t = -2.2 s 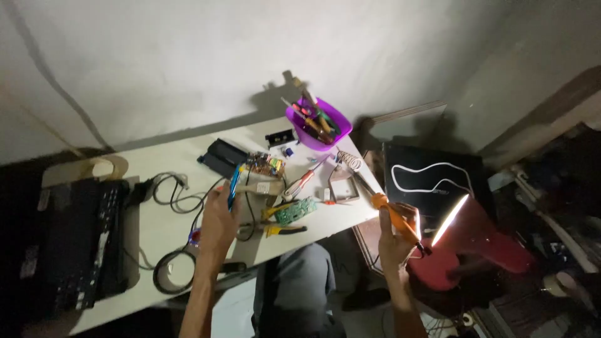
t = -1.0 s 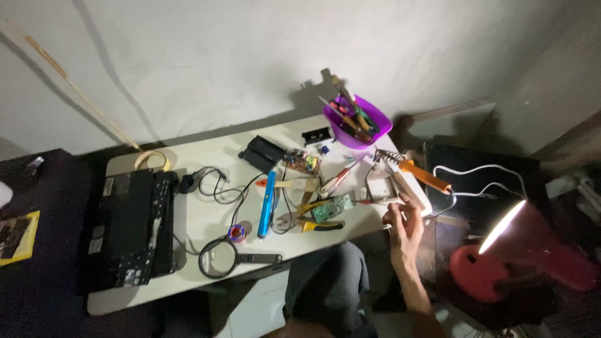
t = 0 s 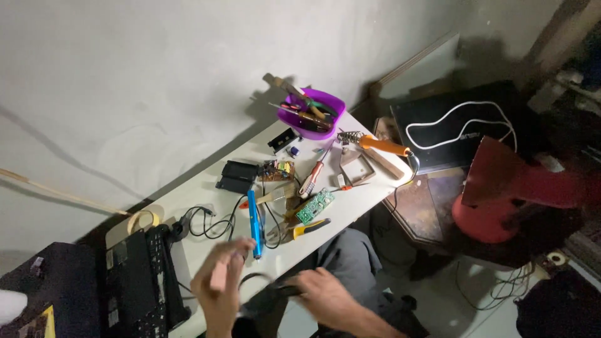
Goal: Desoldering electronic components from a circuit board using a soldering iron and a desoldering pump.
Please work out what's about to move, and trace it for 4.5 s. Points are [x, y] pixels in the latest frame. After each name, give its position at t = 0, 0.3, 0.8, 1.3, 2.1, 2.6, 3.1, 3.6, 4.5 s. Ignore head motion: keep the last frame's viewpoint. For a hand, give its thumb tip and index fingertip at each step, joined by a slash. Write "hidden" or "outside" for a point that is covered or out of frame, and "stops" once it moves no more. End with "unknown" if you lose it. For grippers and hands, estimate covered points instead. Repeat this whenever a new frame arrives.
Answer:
black magnifying glass: [256, 293] [337, 219] [334, 208] [335, 207] [334, 208] [332, 211] stops
left hand: [242, 260]/[248, 248] [293, 222]/[285, 210] [314, 224]/[308, 198] [315, 217]/[308, 198] stops
right hand: [298, 295]/[296, 291] [359, 249]/[359, 232] [360, 239]/[360, 222] [364, 239]/[365, 222] stops

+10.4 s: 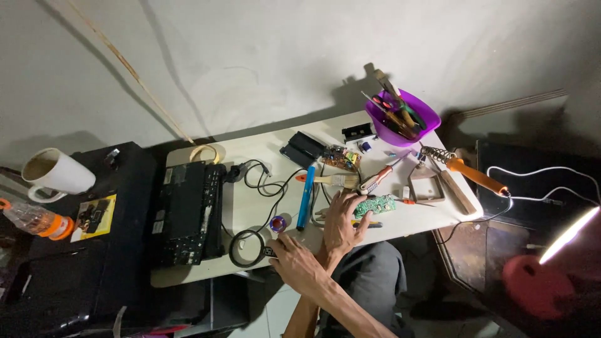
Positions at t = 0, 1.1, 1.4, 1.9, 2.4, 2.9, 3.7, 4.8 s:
orange soldering iron: [462, 169] [462, 169] [470, 189] [451, 223] [456, 202] [454, 197] [449, 196] [448, 196]
small blue solder wire spool: [278, 223] [276, 217] [278, 212] [361, 215] [376, 216] [374, 216] [377, 217] [381, 214]
left hand: [369, 211]/[365, 197] [285, 221]/[283, 213] [288, 213]/[287, 202] [366, 209]/[368, 212] [383, 207]/[382, 210] [380, 207]/[381, 208] [382, 208]/[385, 206] [386, 205]/[388, 203]
right hand: [270, 260]/[269, 246] [468, 178]/[470, 165] [471, 197]/[479, 188] [462, 226]/[458, 219] [471, 196]/[461, 196] [467, 188]/[456, 193] [461, 187]/[452, 191] [455, 186]/[446, 192]

